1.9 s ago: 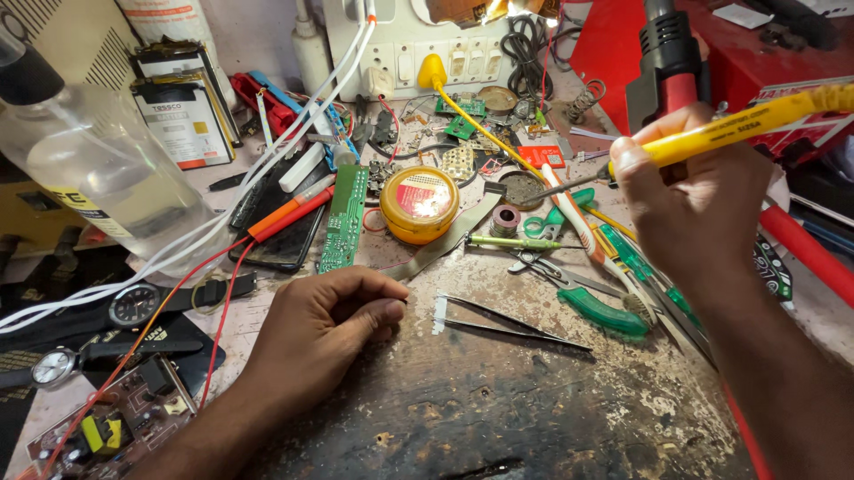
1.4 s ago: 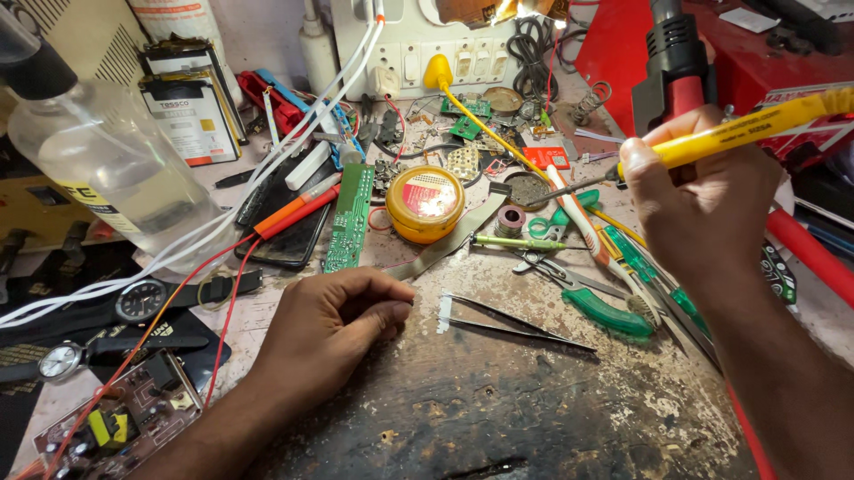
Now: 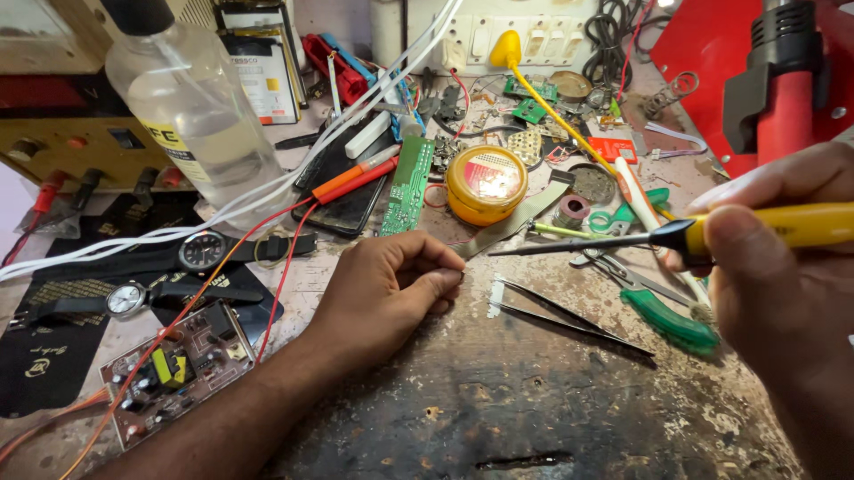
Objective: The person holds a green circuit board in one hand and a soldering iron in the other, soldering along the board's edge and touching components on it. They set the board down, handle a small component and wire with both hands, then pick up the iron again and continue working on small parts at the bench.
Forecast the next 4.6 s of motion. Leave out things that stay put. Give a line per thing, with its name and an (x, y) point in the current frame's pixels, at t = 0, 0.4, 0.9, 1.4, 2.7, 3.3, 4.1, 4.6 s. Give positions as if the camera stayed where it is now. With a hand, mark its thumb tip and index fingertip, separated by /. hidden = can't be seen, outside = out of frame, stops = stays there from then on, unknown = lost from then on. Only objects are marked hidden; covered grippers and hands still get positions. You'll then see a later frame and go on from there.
yellow soldering iron: (707, 235) (675, 267) (660, 278) (647, 316) (676, 293) (674, 294) (658, 300) (663, 295)
tiny electronic component: (464, 269) (468, 273) (466, 275) (463, 272) (466, 277) (468, 285) (468, 292) (471, 295)
left hand: (449, 278)/(458, 276) (459, 277)/(463, 277) (458, 277)/(460, 279) (455, 272)/(458, 272) (459, 285)/(459, 280) (460, 292)/(455, 274) (466, 298)/(464, 280) (469, 298)/(468, 275)
right hand: (731, 212)/(736, 210) (686, 249)/(706, 254) (668, 274)/(698, 257) (648, 327)/(686, 272) (694, 295)/(718, 282) (689, 293)/(713, 282) (664, 298)/(683, 274) (669, 287)/(698, 279)

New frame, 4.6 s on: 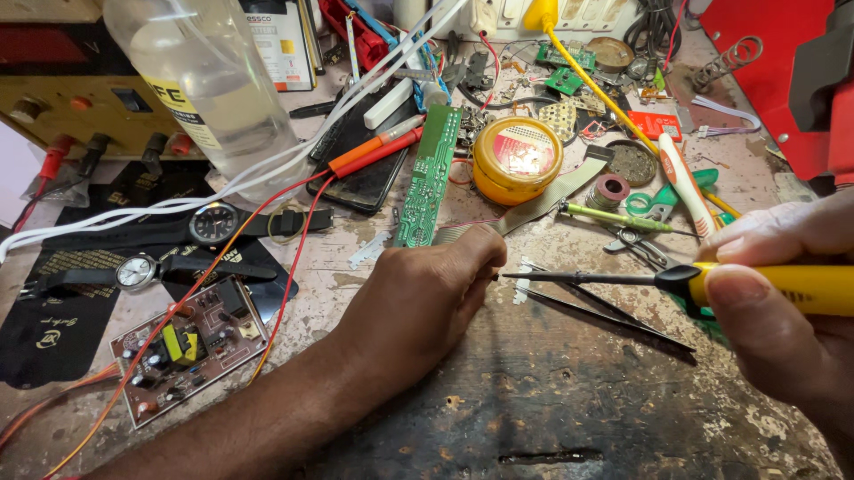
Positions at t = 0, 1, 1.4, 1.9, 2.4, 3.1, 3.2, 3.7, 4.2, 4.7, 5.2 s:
yellow soldering iron: (706, 283) (703, 286) (715, 282) (704, 288) (721, 285) (732, 289) (729, 289) (716, 291) (728, 286) (743, 287) (721, 285)
tiny electronic component: (495, 276) (493, 270) (495, 263) (495, 267) (492, 255) (500, 254) (501, 254) (498, 257) stops
left hand: (492, 280)/(493, 256) (483, 271)/(485, 249) (486, 268)/(495, 255) (486, 272)/(491, 260) (480, 260)/(484, 256) (489, 256)/(496, 255) stops
right hand: (715, 273)/(746, 266) (714, 284)/(748, 267) (741, 278)/(763, 272) (723, 291)/(746, 261) (746, 284)/(764, 274) (769, 296)/(779, 282) (762, 292)/(777, 280) (733, 288)/(758, 276) (763, 285)/(774, 277) (781, 294)/(789, 274) (756, 285)/(772, 279)

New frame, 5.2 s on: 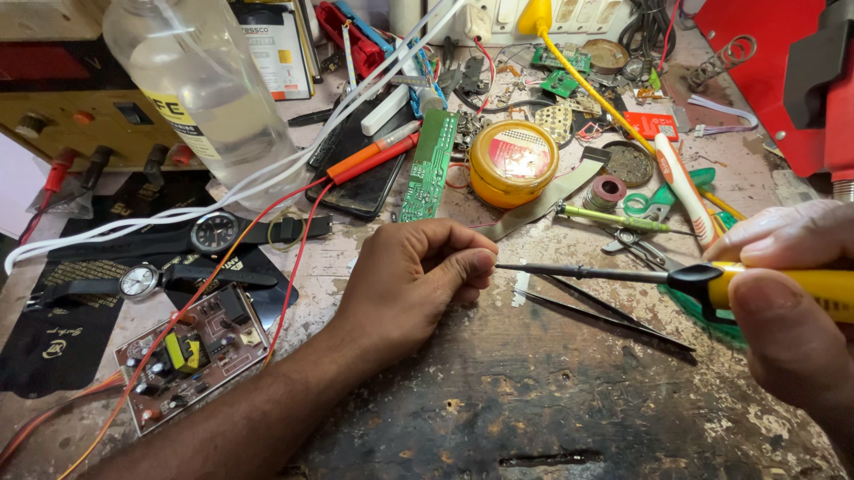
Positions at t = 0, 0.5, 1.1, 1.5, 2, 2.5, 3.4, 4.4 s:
yellow soldering iron: (721, 284) (734, 276) (745, 286) (760, 291) (731, 291) (751, 261) outside (775, 55)
tiny electronic component: (495, 263) (494, 264) (500, 260) (500, 257) (499, 268) (491, 258) (519, 253) (534, 248)
left hand: (486, 257)/(490, 260) (485, 253)/(494, 255) (487, 251)/(488, 261) (491, 249)/(486, 263) (493, 260)/(487, 270) (485, 247)/(492, 246) (508, 253)/(517, 246) (521, 241)/(534, 238)
right hand: (755, 284)/(772, 278) (759, 268)/(764, 261) (779, 284)/(789, 272) (807, 290)/(805, 266) (764, 289)/(781, 276) (783, 252)/(783, 250) outside (582, 313)/(582, 261)

